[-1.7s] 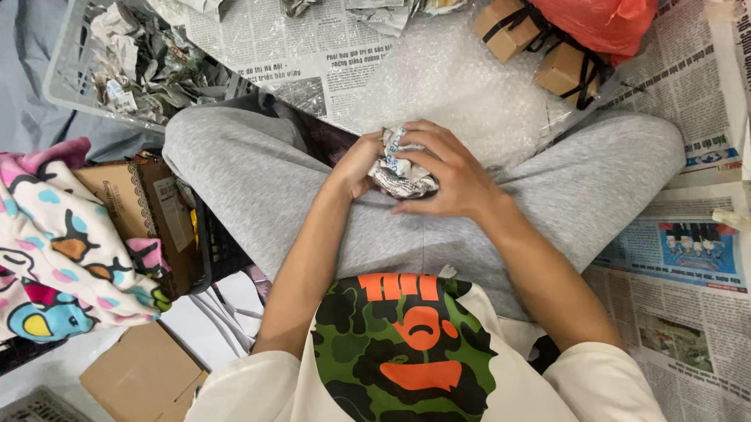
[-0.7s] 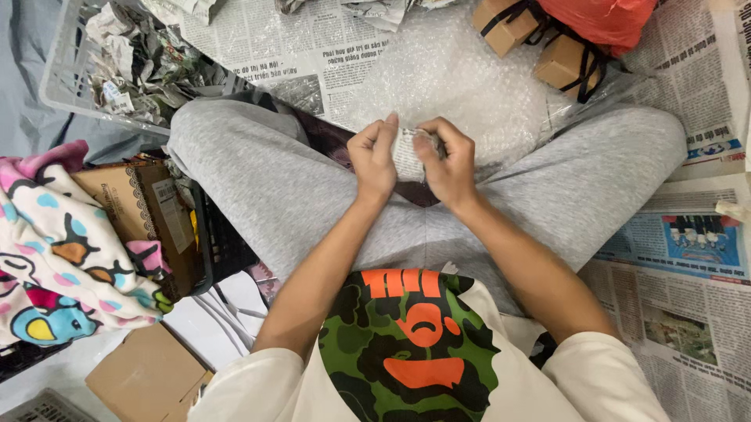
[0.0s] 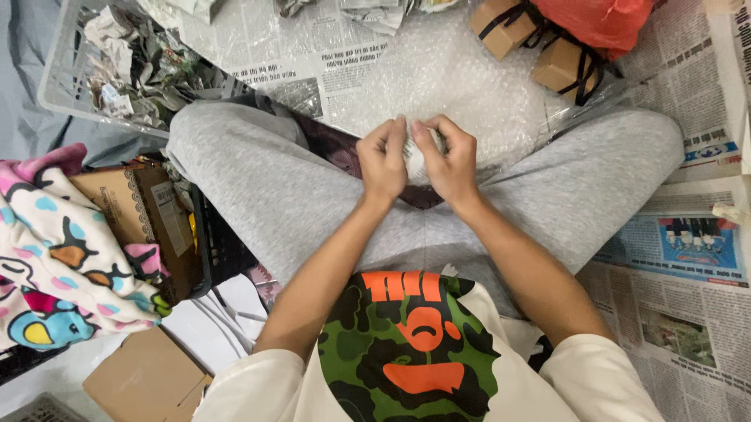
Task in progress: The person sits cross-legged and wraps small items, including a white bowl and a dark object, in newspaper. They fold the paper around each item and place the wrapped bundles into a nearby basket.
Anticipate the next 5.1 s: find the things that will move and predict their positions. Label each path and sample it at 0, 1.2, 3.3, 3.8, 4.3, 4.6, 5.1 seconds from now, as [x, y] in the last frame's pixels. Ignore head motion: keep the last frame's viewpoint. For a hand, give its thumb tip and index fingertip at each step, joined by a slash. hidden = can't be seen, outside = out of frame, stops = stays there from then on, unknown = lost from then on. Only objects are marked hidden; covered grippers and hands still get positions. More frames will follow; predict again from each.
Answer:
small newspaper-wrapped bundle: [418, 152] [436, 63] hidden hidden hidden hidden hidden
left hand: [400, 125]/[403, 145] [402, 27]/[411, 65] outside outside outside outside outside
right hand: [420, 126]/[417, 135] [463, 9]/[451, 32] outside unknown

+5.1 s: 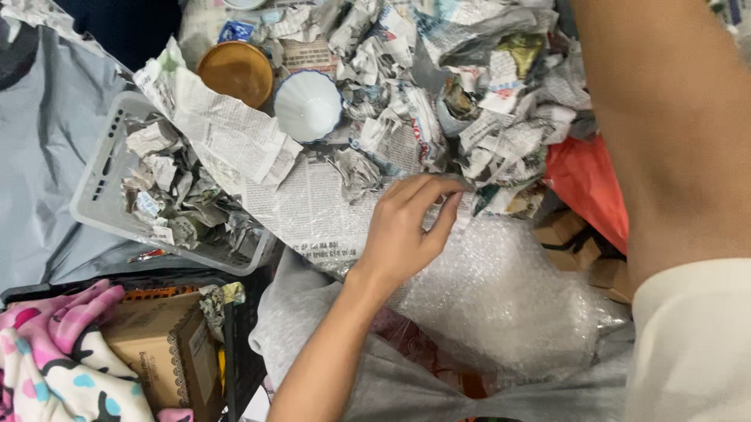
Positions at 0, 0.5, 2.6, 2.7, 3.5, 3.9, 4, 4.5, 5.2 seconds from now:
newspaper piece with blue headline: [391, 141] [391, 141] [391, 141] [391, 141] [434, 217] [469, 273] [469, 279] [471, 275] [476, 267]
left hand: [454, 199]/[459, 188] [447, 196]/[452, 186] [403, 228]/[382, 228] [387, 227]/[367, 228] [429, 249]/[386, 186] [470, 291]/[453, 244] [481, 298]/[462, 253] [482, 319]/[465, 251] [459, 283]/[463, 263]
right hand: [487, 43]/[496, 39] [496, 59]/[502, 52] [439, 158]/[431, 130] [401, 209]/[389, 181] [454, 272]/[455, 232] [476, 326]/[498, 274] [473, 324]/[493, 266] [473, 282]/[471, 254] [505, 258]/[483, 251]

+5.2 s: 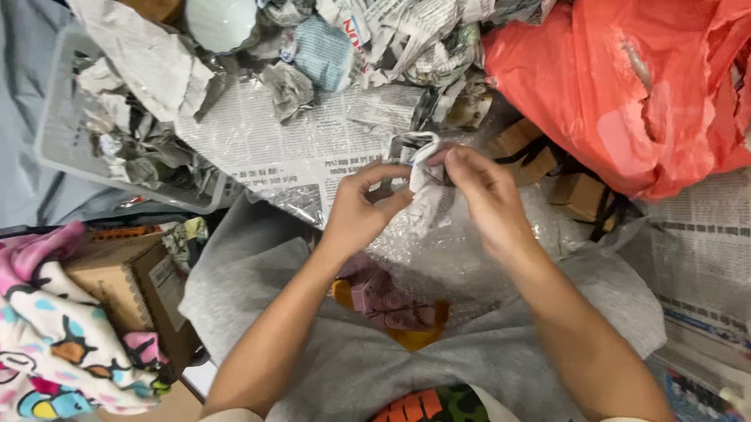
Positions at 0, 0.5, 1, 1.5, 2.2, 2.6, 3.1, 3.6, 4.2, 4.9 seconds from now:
newspaper piece with blue headline: [421, 176] [403, 242] [416, 194] [409, 182] [406, 364] [411, 230] [407, 258] [400, 284] [422, 342] [422, 342]
newspaper piece with photo and red headline: [385, 108] [385, 108] [385, 108] [385, 108] [385, 108] [385, 108] [385, 108] [385, 108] [427, 177] [414, 181]
left hand: [408, 196]/[411, 175] [388, 202]/[383, 186] [400, 165]/[373, 160] [359, 180]/[352, 172] [346, 284]/[358, 259] [428, 331]/[448, 281] [427, 243]/[433, 198] [410, 272]/[428, 238] [438, 272]/[438, 229] [394, 188]/[398, 180]
right hand: [450, 162]/[434, 160] [434, 206]/[437, 164] [446, 176]/[446, 162] [473, 165]/[475, 139] [546, 212]/[540, 182] [483, 187]/[496, 172] [465, 205]/[470, 187] [417, 167]/[404, 148] [469, 195]/[492, 155] [460, 214]/[468, 189]

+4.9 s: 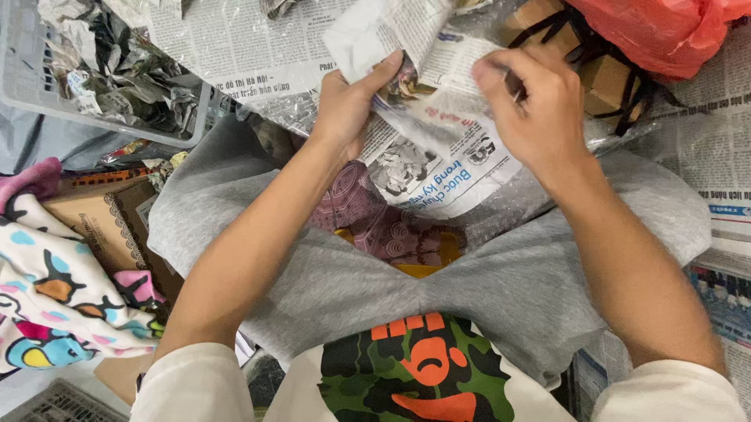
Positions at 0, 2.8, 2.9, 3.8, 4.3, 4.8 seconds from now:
white bowl with blue scalloped rim: hidden hidden outside [435, 84] [433, 81] [426, 79]
newspaper piece with blue headline: [440, 166] [440, 166] [440, 166] [440, 166] [440, 186] [418, 168]
newspaper piece with light blue text box: hidden [432, 78] [430, 78] [473, 35] [467, 37] [457, 40]
left hand: [395, 60]/[399, 62] outside [301, 44]/[306, 40] [433, 142]/[455, 119] [449, 170]/[448, 118] [448, 130]/[423, 139]
right hand: [470, 86]/[480, 57] [433, 136]/[441, 69] [439, 129]/[444, 67] [479, 174]/[481, 107] [495, 132]/[483, 90] [475, 143]/[491, 106]

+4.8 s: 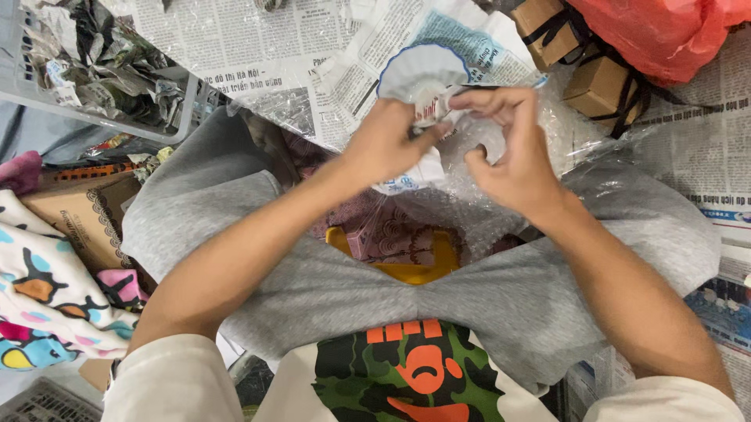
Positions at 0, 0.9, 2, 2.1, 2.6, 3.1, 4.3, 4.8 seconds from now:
white bowl with blue scalloped rim: [422, 80] hidden [409, 56] [403, 50] [456, 83] [472, 83] [459, 115] [450, 133]
newspaper piece with blue headline: [411, 170] [456, 113] [427, 99] [417, 98] [460, 139] [472, 140] [484, 116] [466, 132]
newspaper piece with light blue text box: [452, 41] [428, 50] [444, 12] [449, 14] [504, 32] [474, 29] hidden hidden
left hand: [443, 131]/[418, 140] [373, 174]/[356, 184] [400, 101]/[410, 100] [396, 101]/[410, 98] [434, 127]/[442, 123] [442, 116]/[440, 83] [469, 181]/[404, 18] [465, 140]/[419, 131]
right hand: [471, 145]/[486, 108] [472, 116]/[469, 98] [438, 143]/[447, 121] [466, 128]/[530, 82] [472, 135]/[482, 94] [489, 108]/[516, 81] [481, 105]/[469, 81] [494, 64]/[465, 79]

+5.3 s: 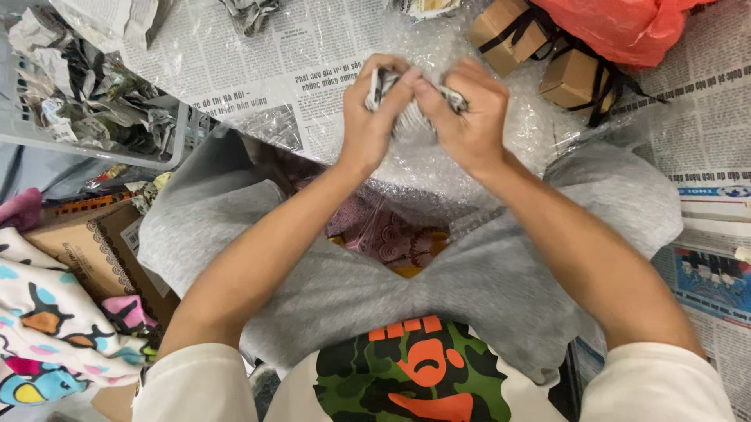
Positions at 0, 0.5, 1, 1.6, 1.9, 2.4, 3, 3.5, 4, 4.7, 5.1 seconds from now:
white bowl with blue scalloped rim: [413, 105] [425, 115] [446, 106] [438, 123] [444, 113] [446, 122] [435, 110] [433, 46] [418, 58] [436, 79] [443, 93]
newspaper piece with blue headline: [413, 111] [425, 122] [446, 112] [436, 135] [441, 133] [446, 130] [435, 114] [433, 46] [418, 58] [436, 79] [443, 93]
crumpled yellowish newspaper wad: [428, 7] [428, 7] [426, 1] [468, 73] [451, 87] [448, 98] hidden hidden hidden hidden hidden
left hand: [415, 86]/[412, 87] [444, 148]/[430, 69] [449, 153]/[450, 110] [437, 159]/[442, 89] [419, 161]/[432, 123] [443, 144]/[437, 129] [410, 100]/[427, 50] [361, 24]/[398, 12] [386, 21]/[397, 54] [437, 63]/[441, 66] [435, 73]/[441, 89]
right hand: [418, 87]/[432, 107] [434, 92]/[438, 87] [446, 32]/[445, 9] [453, 132]/[452, 139] [453, 127]/[476, 73] [451, 110]/[441, 89] [416, 153]/[437, 96] [446, 55]/[441, 28] [449, 51]/[438, 23] [470, 9]/[456, 35] [488, 22]/[471, 59]

